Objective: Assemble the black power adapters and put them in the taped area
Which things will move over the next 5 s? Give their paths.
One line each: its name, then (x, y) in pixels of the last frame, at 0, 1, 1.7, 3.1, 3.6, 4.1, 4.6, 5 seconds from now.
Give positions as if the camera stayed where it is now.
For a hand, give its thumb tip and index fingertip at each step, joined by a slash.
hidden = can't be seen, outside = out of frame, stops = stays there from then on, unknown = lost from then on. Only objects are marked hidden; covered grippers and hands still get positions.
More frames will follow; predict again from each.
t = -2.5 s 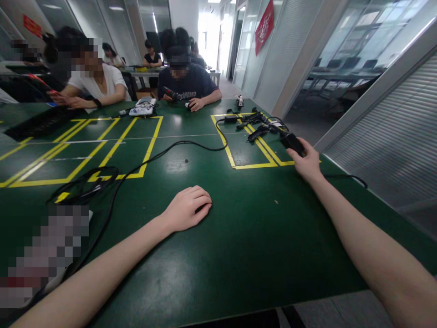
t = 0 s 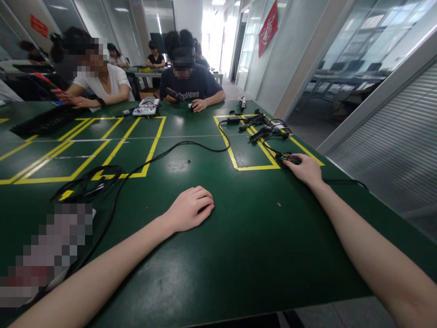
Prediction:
black power adapter with circuit board and cord: (290, 159) (226, 199) (223, 197) (218, 193) (217, 192) (218, 189) (221, 203) (218, 196)
black adapter bottom shell: hidden (226, 212) (224, 209) (224, 209) (224, 209) (224, 209) (224, 209) (222, 199)
left hand: (211, 207)/(211, 211) (212, 209)/(216, 199) (211, 208)/(214, 193) (203, 197)/(205, 197) (203, 196)/(204, 195) (201, 193)/(203, 195) (202, 206)/(206, 205) (201, 201)/(206, 200)
right hand: (280, 163)/(283, 160) (224, 207)/(218, 197) (223, 202)/(216, 194) (222, 198)/(219, 184) (224, 199)/(219, 188) (233, 191)/(234, 193) (232, 201)/(234, 203) (230, 198)/(226, 195)

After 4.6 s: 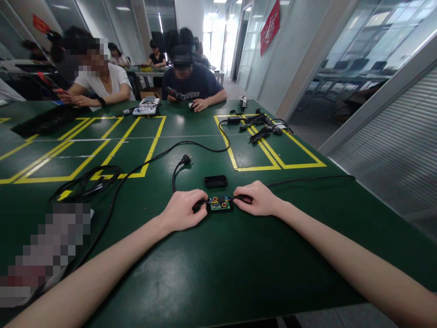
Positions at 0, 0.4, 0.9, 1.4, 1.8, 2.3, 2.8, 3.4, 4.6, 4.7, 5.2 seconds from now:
black power adapter with circuit board and cord: (220, 204) (217, 197) (217, 197) (217, 195) (216, 195) (216, 195) (217, 197) stops
black adapter bottom shell: (220, 209) (217, 201) (217, 202) (217, 200) (216, 200) (216, 200) (217, 201) stops
left hand: (201, 207)/(204, 206) (200, 202)/(205, 201) (201, 201)/(205, 201) (199, 199)/(202, 201) (199, 198)/(200, 204) (199, 199)/(200, 204) (209, 208)/(209, 190) (206, 207)/(206, 181) stops
right hand: (231, 202)/(233, 204) (229, 199)/(225, 196) (229, 198)/(225, 199) (229, 203)/(226, 198) (228, 199)/(223, 197) (228, 198)/(222, 196) (225, 192)/(217, 189) (226, 191)/(219, 181) stops

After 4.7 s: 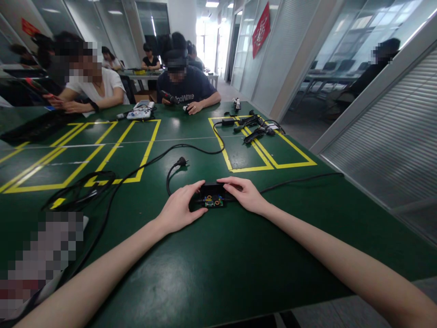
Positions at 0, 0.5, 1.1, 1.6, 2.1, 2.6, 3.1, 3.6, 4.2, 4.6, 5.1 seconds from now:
black power adapter with circuit board and cord: (213, 200) (213, 201) (213, 201) (209, 203) (210, 205) (210, 204) (207, 204) (210, 202) (208, 202) (206, 202) (288, 134)
black adapter top cover: (213, 190) (213, 189) (214, 198) (209, 201) (210, 203) (211, 202) (207, 202) (210, 201) (208, 200) (206, 200) (288, 132)
black adapter bottom shell: (213, 205) (213, 205) (213, 205) (209, 207) (210, 208) (210, 208) (207, 208) (210, 207) (208, 206) (206, 207) (288, 138)
left hand: (202, 210)/(203, 184) (202, 210)/(204, 186) (203, 210)/(203, 203) (203, 213)/(203, 199) (204, 211)/(203, 203) (208, 212)/(203, 204) (209, 213)/(207, 198) (204, 201)/(204, 201) (207, 209)/(202, 206) (205, 206)/(204, 198) (206, 213)/(207, 215)
right hand: (221, 188)/(213, 185) (221, 190)/(213, 186) (220, 210)/(213, 200) (216, 207)/(205, 197) (211, 212)/(205, 199) (211, 213)/(206, 201) (214, 209)/(204, 199) (211, 213)/(203, 193) (212, 208)/(204, 199) (213, 211)/(200, 200) (285, 144)/(291, 127)

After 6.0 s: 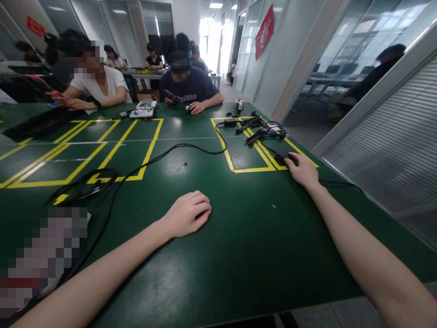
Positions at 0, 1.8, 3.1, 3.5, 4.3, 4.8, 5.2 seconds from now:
black power adapter with circuit board and cord: (285, 159) hidden (220, 199) (217, 199) (215, 197) (212, 196) (213, 193)
black adapter top cover: (285, 158) hidden (213, 183) stops
black adapter bottom shell: (285, 162) hidden (216, 208) stops
left hand: (208, 212)/(208, 216) (208, 212)/(208, 215) (210, 216)/(211, 194) (207, 208)/(210, 194) (201, 200)/(207, 193) (200, 198)/(204, 190) (198, 196)/(202, 190)

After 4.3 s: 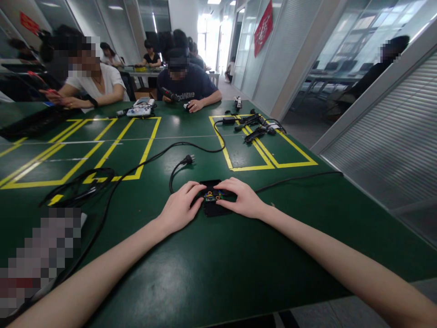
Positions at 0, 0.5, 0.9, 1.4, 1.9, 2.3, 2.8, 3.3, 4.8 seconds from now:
black power adapter with circuit board and cord: (213, 196) (211, 194) (211, 192) (214, 192) (216, 204) (212, 200) stops
black adapter bottom shell: (216, 210) (216, 210) (216, 210) (216, 210) (216, 210) (212, 204) stops
left hand: (199, 199)/(205, 191) (198, 197)/(202, 189) (196, 195)/(200, 189) (198, 196)/(200, 196) (198, 207)/(200, 209) (196, 202)/(198, 204) (195, 202)/(198, 204) (195, 197)/(197, 202) (201, 207)/(202, 176)
right hand: (215, 204)/(211, 193) (215, 201)/(210, 188) (222, 203)/(215, 186) (228, 193)/(228, 195) (227, 201)/(225, 203) (225, 199)/(220, 198) (224, 204)/(220, 199) (220, 203)/(220, 198) (219, 192)/(214, 183)

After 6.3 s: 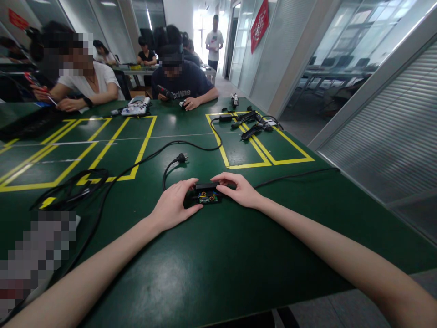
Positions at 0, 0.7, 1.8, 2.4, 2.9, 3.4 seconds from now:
black adapter top cover: (206, 188) (207, 196) (209, 203) (203, 201) stops
left hand: (198, 206)/(197, 184) (199, 207)/(199, 199) (205, 212)/(200, 205) (204, 206)/(204, 208) (204, 210)/(201, 201) (205, 211)/(198, 205)
right hand: (215, 189)/(209, 185) (213, 209)/(202, 196) (206, 214)/(204, 202) (207, 213)/(197, 202) (207, 205)/(204, 199) (207, 208)/(203, 200)

